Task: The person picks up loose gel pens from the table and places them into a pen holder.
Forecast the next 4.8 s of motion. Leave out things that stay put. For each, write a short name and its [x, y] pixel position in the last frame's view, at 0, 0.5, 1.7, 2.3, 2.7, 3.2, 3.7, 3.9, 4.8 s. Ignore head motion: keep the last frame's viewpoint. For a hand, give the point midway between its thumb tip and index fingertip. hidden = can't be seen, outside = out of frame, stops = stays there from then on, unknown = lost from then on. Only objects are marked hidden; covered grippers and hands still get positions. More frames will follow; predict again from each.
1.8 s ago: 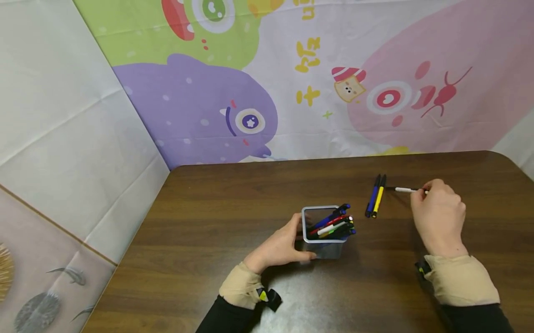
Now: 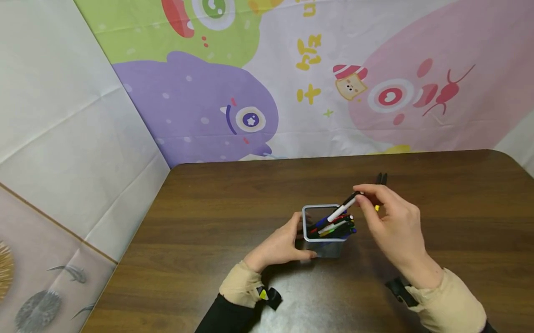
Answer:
white gel pen with black grip: [339, 212] [328, 220] [325, 225] stops
yellow gel pen with black grip: [378, 205] [378, 205] [378, 205] [380, 196] [379, 193] [386, 191] [389, 193] [387, 195] [385, 196]
right hand: [348, 193] [339, 205] [357, 190] [364, 204] [364, 205] [369, 207] [377, 210] [380, 208] [382, 191]

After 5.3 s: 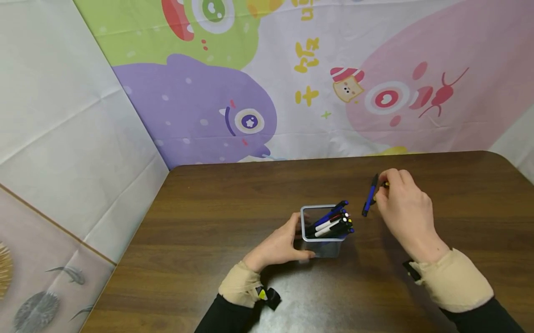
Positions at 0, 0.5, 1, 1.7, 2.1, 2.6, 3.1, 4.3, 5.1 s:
yellow gel pen with black grip: [381, 189] [368, 188] [357, 184] [342, 202] [334, 210] [328, 215] stops
right hand: [376, 183] [365, 176] [365, 173] [348, 186] [341, 195] [337, 201] [334, 203] [348, 200] [354, 204]

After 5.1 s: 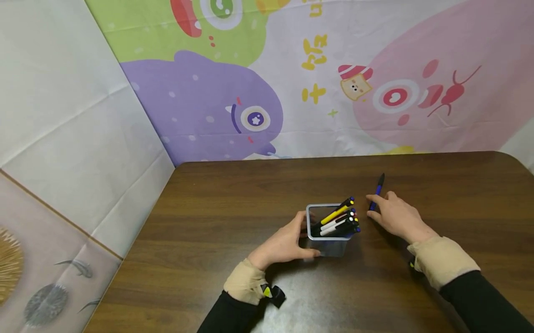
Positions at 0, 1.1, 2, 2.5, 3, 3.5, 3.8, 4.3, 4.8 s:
blue gel pen with black grip: [377, 192] [385, 196] [379, 192] [374, 192] [359, 185] [342, 198] [333, 208] [330, 212] [329, 216]
right hand: [360, 204] [379, 205] [376, 184] [371, 174] [366, 168] [348, 177] [340, 188] [337, 196] [338, 196]

